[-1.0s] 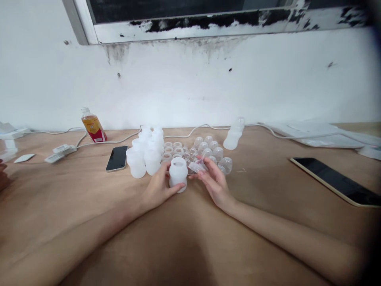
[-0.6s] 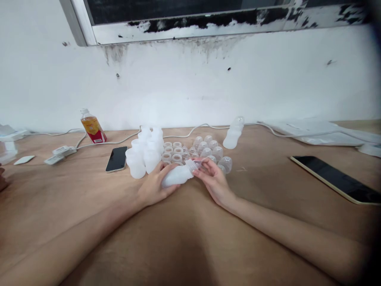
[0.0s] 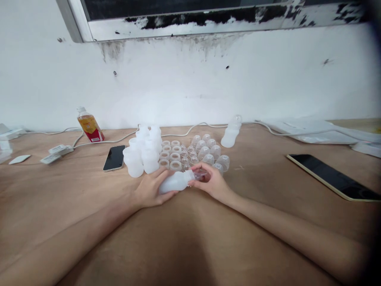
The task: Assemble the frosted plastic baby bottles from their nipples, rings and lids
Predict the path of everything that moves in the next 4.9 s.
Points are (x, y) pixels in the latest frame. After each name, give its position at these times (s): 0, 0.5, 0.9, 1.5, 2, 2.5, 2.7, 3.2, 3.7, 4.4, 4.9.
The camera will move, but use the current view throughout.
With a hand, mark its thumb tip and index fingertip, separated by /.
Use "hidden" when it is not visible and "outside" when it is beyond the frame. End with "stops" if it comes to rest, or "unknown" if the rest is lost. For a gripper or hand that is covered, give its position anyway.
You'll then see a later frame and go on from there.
frosted baby bottle body: (175, 183) (174, 179) (175, 181) (172, 176) (178, 181) (177, 179) (171, 171) (170, 170) (170, 171) (171, 175) (173, 186)
screw ring with fitted nipple: (192, 176) (190, 174) (192, 177) (188, 170) (192, 181) (192, 174) (185, 163) (184, 162) (184, 164) (186, 166) (189, 174)
clear dome lid: (217, 169) (217, 169) (217, 169) (217, 169) (217, 169) (215, 171) (214, 172) (194, 175) (197, 160) (195, 164) (197, 170)
left hand: (176, 191)/(175, 174) (176, 189)/(175, 172) (176, 191)/(176, 174) (176, 186)/(174, 169) (174, 187)/(178, 177) (177, 187)/(175, 171) (175, 181)/(169, 165) (173, 177)/(169, 164) (174, 178)/(171, 164) (176, 183)/(174, 166) (179, 183)/(182, 181)
right hand: (188, 183)/(191, 172) (190, 181)/(187, 169) (190, 184)/(186, 169) (191, 178)/(187, 164) (187, 171)/(194, 186) (195, 161)/(203, 175) (208, 162)/(216, 161) (197, 168)/(192, 169) (204, 160)/(202, 154) (195, 167)/(193, 157) (196, 173)/(193, 163)

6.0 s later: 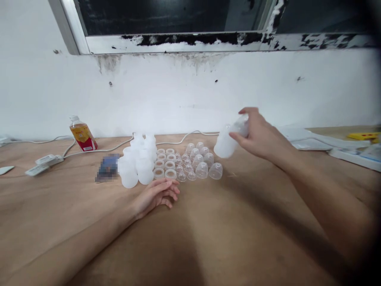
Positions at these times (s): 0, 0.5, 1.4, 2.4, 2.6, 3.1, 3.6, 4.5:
frosted baby bottle body: (226, 145) (229, 153) stops
screw ring with fitted nipple: (237, 130) (234, 140) stops
clear dome lid: (243, 124) (237, 136) stops
translucent screw ring: (171, 175) (171, 175) (171, 175) (171, 182) (170, 191) (167, 184) (168, 183) (173, 180)
clear silicone nipple: (182, 176) (182, 176) (182, 176) (181, 177) (180, 181) (178, 187) (183, 178) (176, 178)
left hand: (172, 183)/(179, 185) (182, 203)/(184, 197) (174, 215)/(181, 188) (173, 198)/(177, 183) (173, 198)/(177, 181) (168, 190)/(167, 179) (169, 190)/(166, 176) (174, 187)/(173, 177)
right hand: (229, 138)/(239, 117) (227, 145)/(237, 131) (180, 213)/(176, 188) (183, 178)/(180, 171) (183, 179)/(180, 179) (178, 190)/(176, 184) (183, 181)/(180, 174) (181, 185)/(173, 170)

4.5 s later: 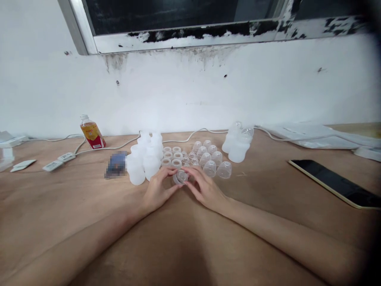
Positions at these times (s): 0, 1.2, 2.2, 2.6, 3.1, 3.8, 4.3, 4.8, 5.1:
translucent screw ring: (180, 178) (180, 183) (179, 180) (178, 182) (183, 180) (183, 175) (184, 179) (185, 181) (186, 184)
clear silicone nipple: (183, 176) (180, 180) (179, 182) (179, 183) (183, 181) (183, 172) (184, 176) (185, 179) (186, 181)
left hand: (181, 185)/(180, 175) (177, 179)/(178, 178) (180, 184)/(179, 181) (178, 185)/(178, 182) (183, 184)/(181, 180) (184, 176)/(180, 174) stops
right hand: (188, 183)/(181, 167) (181, 179)/(178, 180) (182, 183)/(175, 174) (185, 184)/(173, 175) (189, 182)/(176, 174) (189, 176)/(182, 168) (188, 176)/(183, 174) (187, 177)/(184, 177) (187, 177)/(185, 179)

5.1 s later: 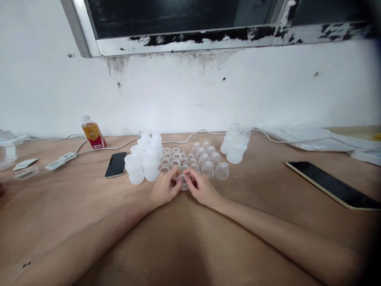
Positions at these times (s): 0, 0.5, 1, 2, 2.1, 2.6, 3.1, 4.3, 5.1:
frosted baby bottle body: (151, 168) (151, 168) (151, 168) (151, 168) (151, 168) (152, 169) (173, 178) (173, 184) (174, 173)
translucent screw ring: (184, 184) (185, 177) (184, 174) (181, 173) (182, 174) (183, 171) (187, 166) (190, 176) (188, 169)
clear silicone nipple: (184, 180) (184, 173) (184, 170) (181, 171) (182, 171) (184, 168) (189, 164) (197, 173) (195, 167)
left hand: (182, 179)/(181, 180) (184, 181)/(184, 176) (181, 178)/(181, 172) (176, 176)/(178, 173) (178, 175)/(178, 169) (148, 168)/(148, 156) (175, 175)/(172, 163) (180, 185)/(182, 178) (177, 181)/(181, 163)
right hand: (185, 177)/(184, 179) (186, 177)/(184, 173) (187, 176)/(186, 171) (183, 178)/(177, 169) (184, 175)/(177, 168) (188, 168)/(183, 165) (193, 165)/(190, 161) (192, 181)/(183, 170) (193, 170)/(186, 158)

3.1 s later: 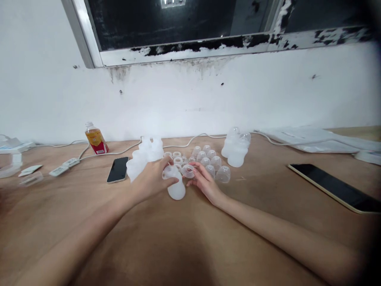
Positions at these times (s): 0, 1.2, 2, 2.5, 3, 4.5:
frosted baby bottle body: (174, 183) (174, 189) (175, 178) (176, 176) (179, 180) (173, 175)
translucent screw ring: (188, 171) (191, 180) (189, 173) (190, 170) (192, 177) (184, 166)
clear silicone nipple: (189, 168) (198, 178) (195, 172) (196, 169) hidden (187, 162)
clear dome lid: (223, 175) (223, 175) (223, 175) (223, 175) (223, 175) (196, 160)
left hand: (176, 180)/(172, 168) (181, 190)/(183, 183) (178, 186)/(181, 168) (181, 185)/(181, 165) (177, 186)/(182, 169) (177, 181)/(174, 168)
right hand: (193, 169)/(191, 165) (193, 186)/(184, 175) (193, 175)/(186, 163) (190, 175)/(187, 169) (188, 173)/(192, 180) (200, 162)/(197, 155)

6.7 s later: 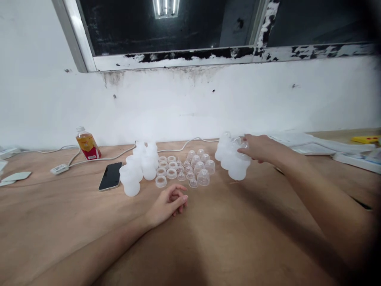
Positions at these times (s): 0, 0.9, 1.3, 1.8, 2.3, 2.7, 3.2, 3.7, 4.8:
translucent screw ring: (161, 181) (161, 181) (161, 181) (161, 180) (171, 198) (168, 184) (171, 186) (170, 186) (182, 182)
clear silicone nipple: (193, 183) (193, 183) (193, 183) (192, 183) (184, 196) (184, 194) (183, 179) (180, 186) (184, 180)
left hand: (188, 196)/(187, 192) (181, 218)/(183, 192) (181, 218)/(183, 192) (172, 198)/(172, 181) (175, 202)/(175, 185) (171, 188)/(165, 178) (173, 192)/(170, 181) (173, 193)/(169, 183) (179, 183)/(178, 180)

